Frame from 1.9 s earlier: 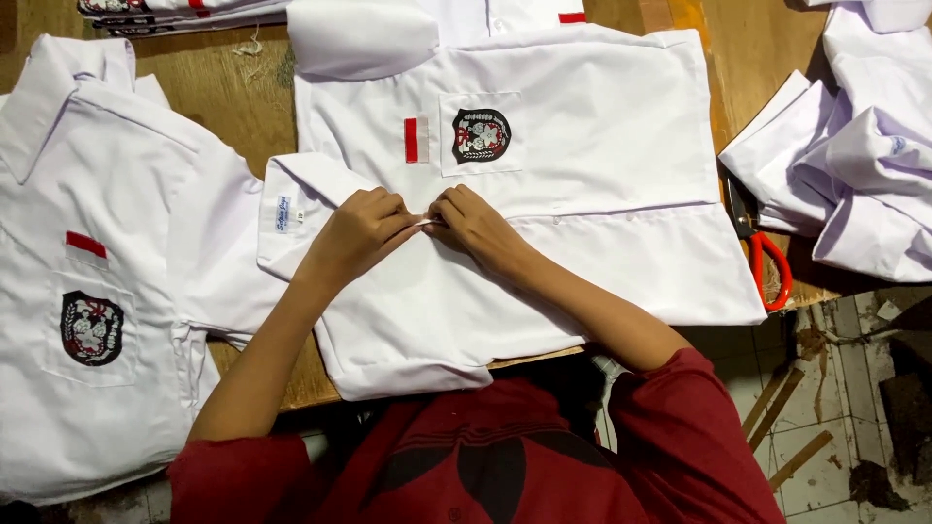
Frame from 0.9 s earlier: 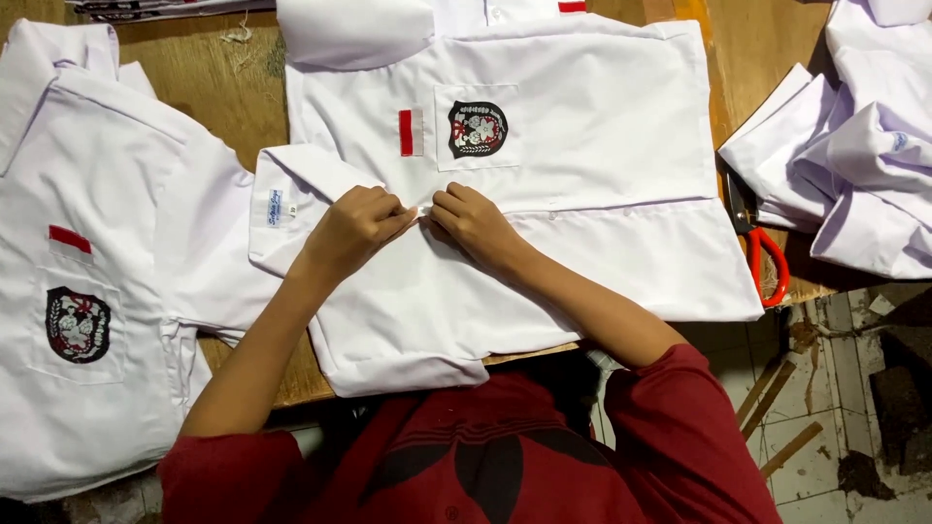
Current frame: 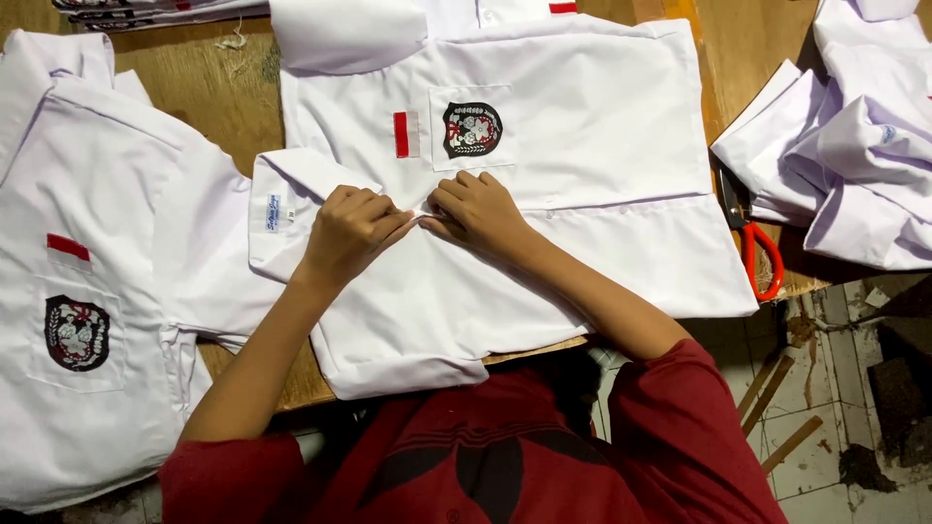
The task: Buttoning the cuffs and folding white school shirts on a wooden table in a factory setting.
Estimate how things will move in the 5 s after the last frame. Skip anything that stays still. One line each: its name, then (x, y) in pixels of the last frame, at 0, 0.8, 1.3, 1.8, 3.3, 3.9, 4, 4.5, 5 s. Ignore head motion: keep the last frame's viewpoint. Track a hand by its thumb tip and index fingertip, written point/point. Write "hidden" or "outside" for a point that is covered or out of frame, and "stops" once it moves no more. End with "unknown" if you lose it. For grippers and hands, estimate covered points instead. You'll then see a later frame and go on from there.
left hand: (410, 213)/(402, 220) (407, 216)/(410, 223) (409, 215)/(408, 223) (411, 210)/(407, 205) (410, 211)/(401, 214) (409, 216)/(407, 215) (406, 225)/(406, 220) (392, 255)/(408, 212) (398, 325)/(423, 300)
right hand: (424, 217)/(440, 210) (434, 212)/(442, 221) (420, 216)/(429, 213) (420, 214)/(433, 220) (421, 205)/(417, 204) (436, 224)/(431, 217) (453, 230)/(440, 219) (492, 240)/(474, 215) (558, 259)/(574, 194)

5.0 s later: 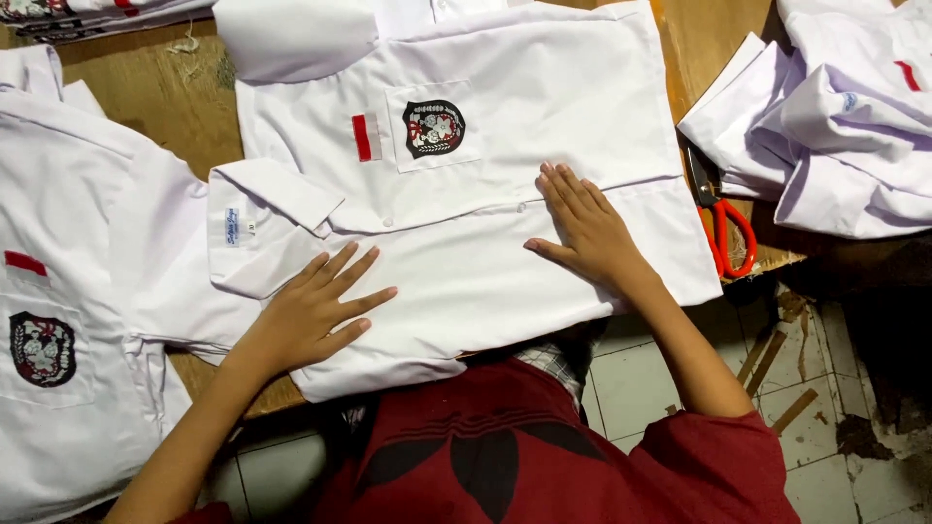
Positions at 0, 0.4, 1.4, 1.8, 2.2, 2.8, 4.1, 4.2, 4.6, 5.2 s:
left hand: (366, 321)/(391, 295) (434, 241)/(437, 226) (449, 201)/(432, 210) (447, 195)/(437, 211) (444, 198)/(443, 208) (441, 216)/(447, 201) (440, 210)/(439, 200) (439, 208)/(437, 201) (439, 209)/(433, 209) (442, 210)/(441, 203)
right hand: (526, 245)/(538, 179) (483, 218)/(477, 207) (458, 220)/(462, 210) (452, 221)/(457, 214) (452, 216)/(458, 213) (452, 208)/(458, 195) (454, 204)/(463, 209) (453, 204)/(462, 209) (450, 210)/(454, 213) (456, 199)/(455, 208)

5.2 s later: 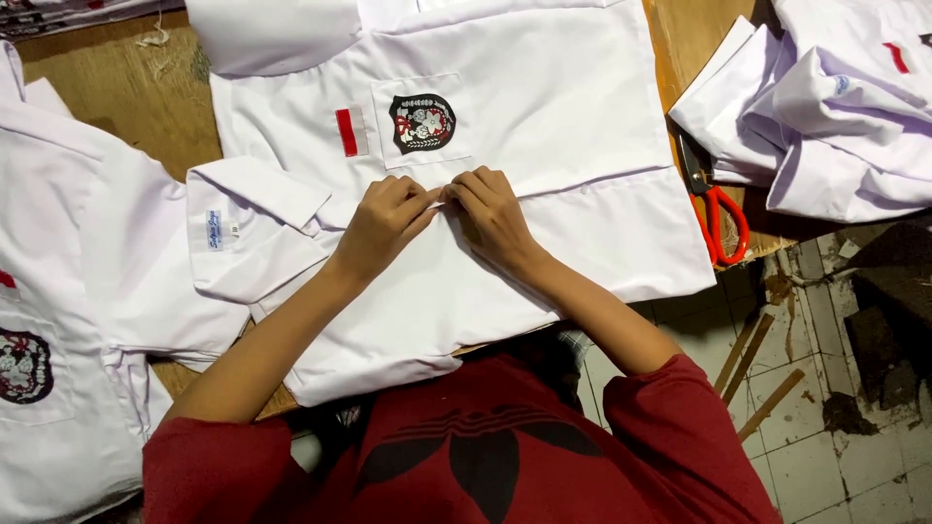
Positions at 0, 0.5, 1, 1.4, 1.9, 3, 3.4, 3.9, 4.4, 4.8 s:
left hand: (436, 204)/(434, 198) (435, 207)/(437, 200) (422, 247)/(421, 181) (416, 242)/(429, 192) (490, 257)/(504, 217) (493, 199)/(494, 201) (508, 206)/(505, 195) (503, 190)/(497, 192) (503, 188)/(502, 191) (502, 193)/(505, 195)
right hand: (449, 193)/(449, 203) (445, 202)/(447, 200) (532, 220)/(526, 175) (588, 219)/(591, 172) (636, 188)/(641, 175) (667, 158)/(660, 151) (580, 206)/(573, 199) (513, 206)/(520, 200) stops

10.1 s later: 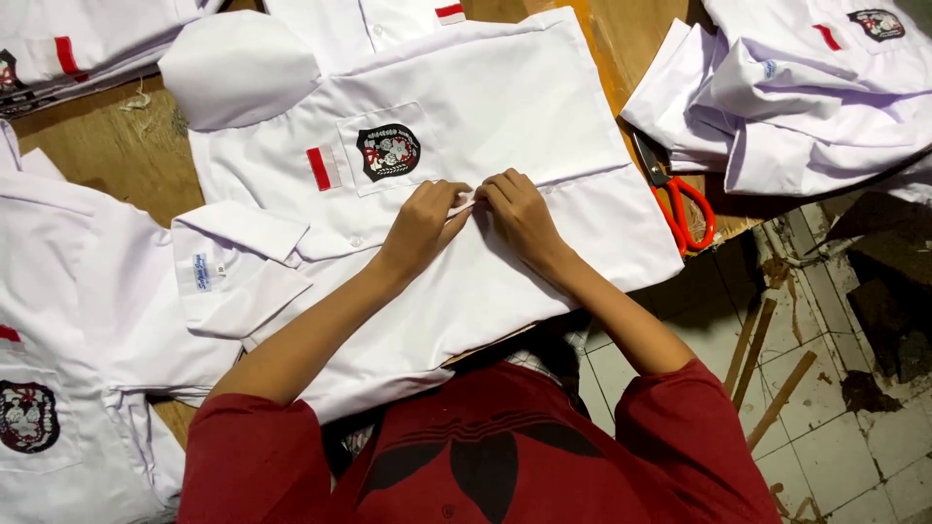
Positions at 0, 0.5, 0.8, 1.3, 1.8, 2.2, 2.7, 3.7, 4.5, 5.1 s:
white school shirt with badge: (421, 221) (420, 221) (420, 223) (421, 225) (421, 225) (417, 226) (415, 224) (417, 222) (414, 219) (402, 222)
left hand: (470, 207)/(468, 200) (469, 207)/(472, 196) (469, 208)/(467, 203) (472, 206)/(468, 198) (469, 211)/(471, 203) (465, 222)/(477, 201) (443, 240)/(455, 202) (255, 254)/(245, 266) (224, 218)/(213, 252) (217, 226)/(207, 248)
right hand: (483, 193)/(482, 199) (482, 195)/(478, 198) (480, 199)/(485, 200) (483, 194)/(480, 194) (503, 202)/(504, 199) (600, 174)/(593, 167) (607, 162)/(606, 159) (628, 144)/(628, 141) (612, 140)/(623, 154) (604, 157)/(624, 165)

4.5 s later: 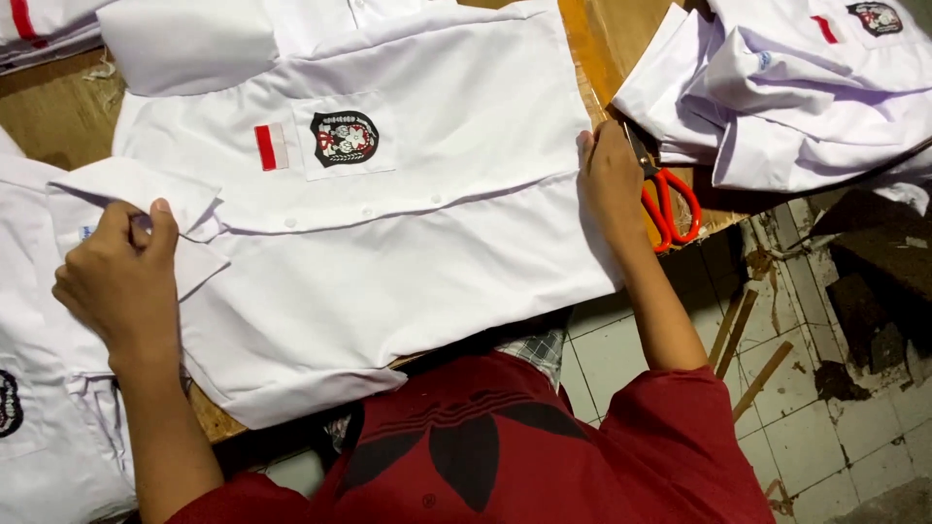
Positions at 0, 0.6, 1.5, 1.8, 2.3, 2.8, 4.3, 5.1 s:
left hand: (156, 208)/(145, 244) (156, 214)/(145, 238) (355, 247)/(348, 194) (353, 244)/(345, 193) (503, 202)/(495, 184) (499, 180)/(485, 183) (504, 187)/(504, 183) (501, 204)/(500, 198)
right hand: (587, 132)/(598, 147) (577, 151)/(598, 159) (520, 242)/(502, 214) (537, 232)/(522, 216) (513, 205)/(516, 195) (513, 202)/(514, 197) (512, 193)/(517, 194) (513, 193)/(514, 190)

